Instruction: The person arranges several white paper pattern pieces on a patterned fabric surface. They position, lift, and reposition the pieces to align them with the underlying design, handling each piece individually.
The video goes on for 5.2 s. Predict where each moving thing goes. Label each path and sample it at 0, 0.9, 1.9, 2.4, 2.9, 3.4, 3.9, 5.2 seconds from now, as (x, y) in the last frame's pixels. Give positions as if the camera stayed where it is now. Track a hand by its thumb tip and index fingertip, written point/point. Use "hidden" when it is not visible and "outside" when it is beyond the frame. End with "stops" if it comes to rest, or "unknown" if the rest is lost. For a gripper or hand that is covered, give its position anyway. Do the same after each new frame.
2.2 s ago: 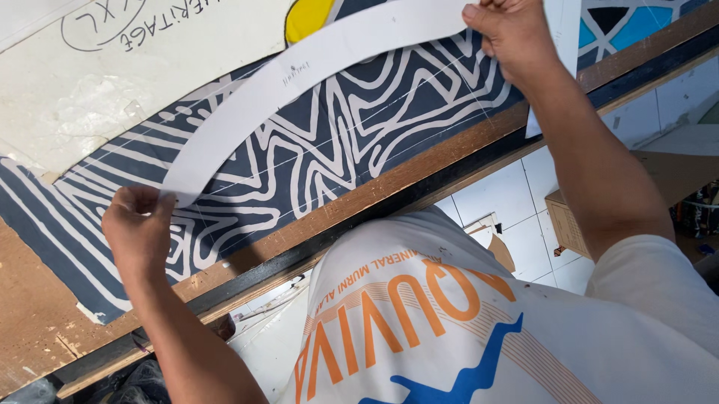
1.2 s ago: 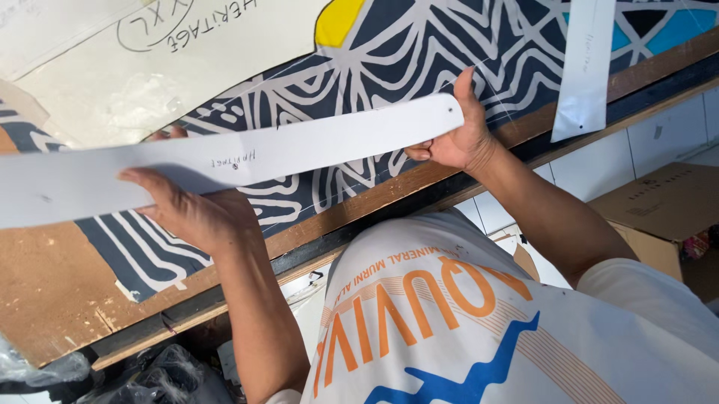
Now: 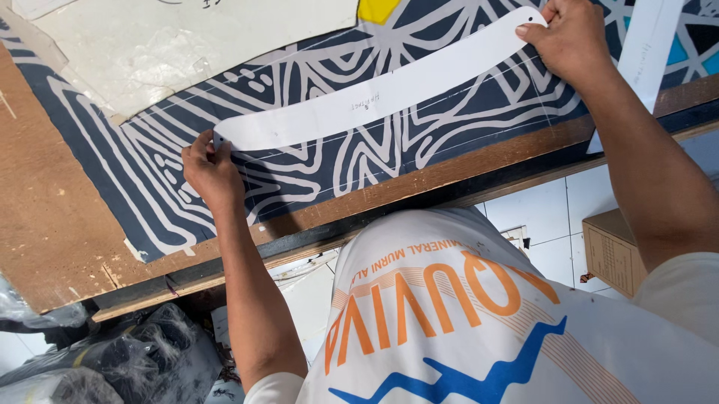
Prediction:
small white tailor's chalk: hidden hidden (570, 7) (591, 79) (583, 105) (573, 128) (575, 126) (545, 142)
left hand: (226, 147)/(212, 134) (218, 152)/(212, 146) (218, 152)/(213, 148) (220, 147)/(213, 140) (221, 144)/(216, 139) (220, 144)/(216, 139) (214, 151)/(209, 140) (354, 117)/(350, 77)
right hand: (523, 27)/(537, 34) (525, 22)/(541, 30) (570, 8)/(570, 14) (588, 78)/(593, 67) (581, 106)/(584, 103) (573, 129)/(575, 126) (575, 126)/(577, 125) (545, 142)/(548, 142)

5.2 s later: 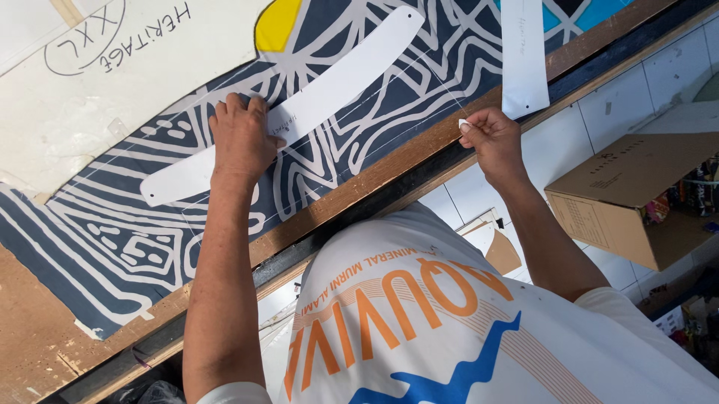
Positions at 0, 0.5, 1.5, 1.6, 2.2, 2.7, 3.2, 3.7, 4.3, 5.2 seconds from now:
curved white paper pattern piece: (286, 120) (164, 108) (279, 101) stops
small white tailor's chalk: (463, 125) (377, 161) (407, 32) (408, 32) (417, 25) (421, 28) (426, 31) (430, 35) (433, 61) (434, 60)
left hand: (278, 143)/(263, 107) (198, 129)/(175, 132) (151, 191)/(133, 194) (157, 194)/(143, 196) (163, 203)/(148, 203) (157, 203)/(144, 199) (156, 203)/(148, 200) (155, 208)/(148, 206) stops
right hand: (463, 125)/(465, 124) (379, 162)/(382, 158) (403, 35)/(406, 34) (404, 35)/(408, 34) (415, 26)/(422, 24) (414, 26)/(417, 28) (422, 24)/(426, 26) (432, 36)/(433, 36) (434, 59)/(437, 62) (434, 59)/(437, 61)

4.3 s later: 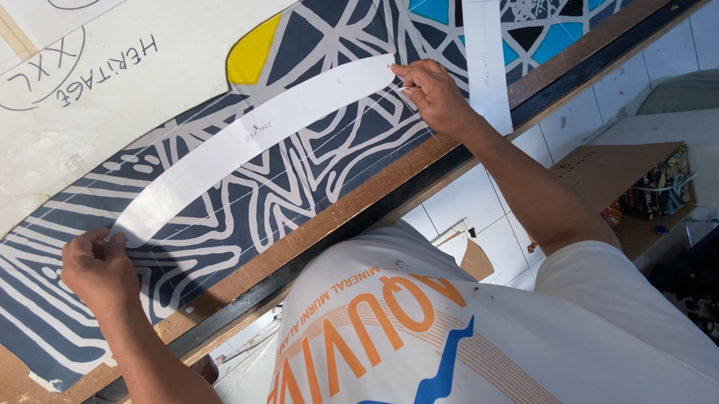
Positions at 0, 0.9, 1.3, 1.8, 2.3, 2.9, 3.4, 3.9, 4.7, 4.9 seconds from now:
small white tailor's chalk: (403, 90) (404, 89) (402, 88) (405, 87) (404, 88) (456, 63) (300, 186) (156, 235) hidden hidden
left hand: (119, 243)/(112, 242) (118, 244)/(111, 243) (117, 238)/(104, 236) (117, 237)/(110, 236) (116, 240)/(108, 237) (134, 227)/(133, 220) (142, 222)/(151, 209) (136, 218)/(151, 206) (137, 211)/(151, 203) (134, 211)/(152, 203)
right hand: (404, 88)/(407, 92) (404, 88)/(407, 90) (406, 88)/(411, 93) (407, 87)/(411, 92) (406, 87)/(409, 88) (459, 65)/(461, 65) (305, 187)/(303, 185) (164, 232)/(156, 230) (122, 241)/(114, 239) (128, 244)/(121, 243)

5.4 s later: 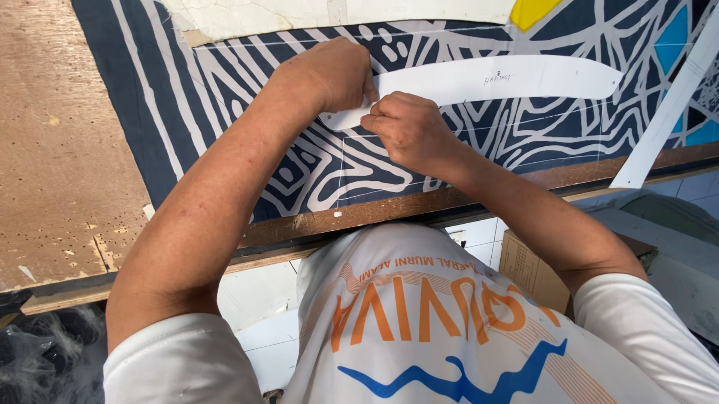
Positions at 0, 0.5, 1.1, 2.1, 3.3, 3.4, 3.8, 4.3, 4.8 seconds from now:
left hand: (352, 104)/(373, 95) (353, 113)/(372, 94) (353, 107)/(379, 96) (398, 113)/(430, 89) (523, 100)/(548, 75) (545, 102)/(570, 76) (550, 101)/(568, 83) (565, 103)/(583, 86) (567, 108)/(588, 94)
right hand: (372, 124)/(363, 123) (356, 128)/(350, 132) (451, 104)/(443, 107) (525, 96)/(521, 97) (586, 97)/(584, 94) (582, 100)/(581, 98) (585, 99)/(584, 101) (628, 94)/(622, 95) (618, 100)/(614, 98)

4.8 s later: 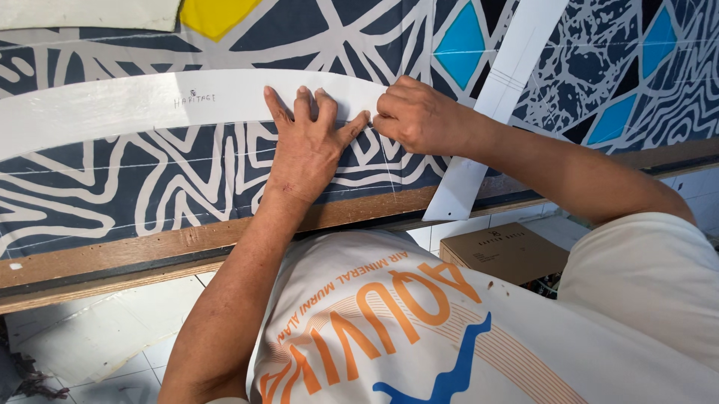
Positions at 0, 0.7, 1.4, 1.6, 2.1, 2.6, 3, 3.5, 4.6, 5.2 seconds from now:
curved white paper pattern piece: (194, 99) (194, 99) (194, 99) (201, 98) (204, 96) (199, 94) (215, 92) (192, 96) stops
small white tailor's chalk: hidden (420, 21) (270, 92) (282, 104) (305, 128) (323, 147) (330, 147) (167, 110) hidden hidden
left hand: (334, 132)/(363, 116) (333, 133)/(364, 115) (74, 172)/(44, 151) (106, 170)/(75, 147) (116, 167)/(86, 141) (116, 167)/(84, 139) (120, 165)/(84, 137) (72, 151)/(18, 128) (120, 133)/(11, 126) (214, 120)/(171, 96)
right hand: (384, 124)/(377, 122) (436, 32)/(428, 33) (274, 91)/(277, 93) (317, 130)/(313, 130) (333, 150)/(331, 152) (333, 148)/(331, 150) (335, 149)/(331, 143) (183, 114)/(171, 112) (92, 96)/(97, 92) (183, 64)/(179, 64)

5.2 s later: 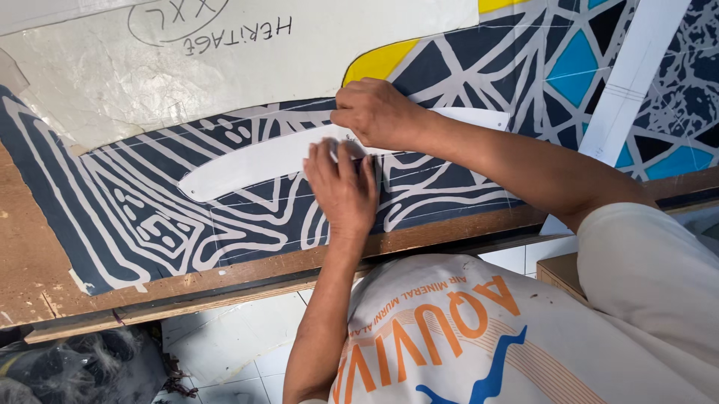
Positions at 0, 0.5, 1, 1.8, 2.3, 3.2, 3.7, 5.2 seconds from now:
curved white paper pattern piece: (343, 139) (343, 139) (343, 139) (343, 139) (342, 135) (232, 204) (234, 205) (244, 206)
left hand: (363, 158)/(336, 143) (400, 151)/(364, 136) (423, 151)/(414, 125) (443, 153)/(469, 128) (349, 153)/(347, 111) (232, 217)/(230, 224) (232, 221)/(230, 226) (246, 240)/(240, 235)
right hand: (345, 119)/(343, 119) (383, 125)/(389, 123) (482, 101)/(476, 101) (571, 146)/(565, 141) (542, 182)/(541, 178) (410, 134)/(410, 139) (456, 143)/(450, 144) (568, 233)/(569, 235)

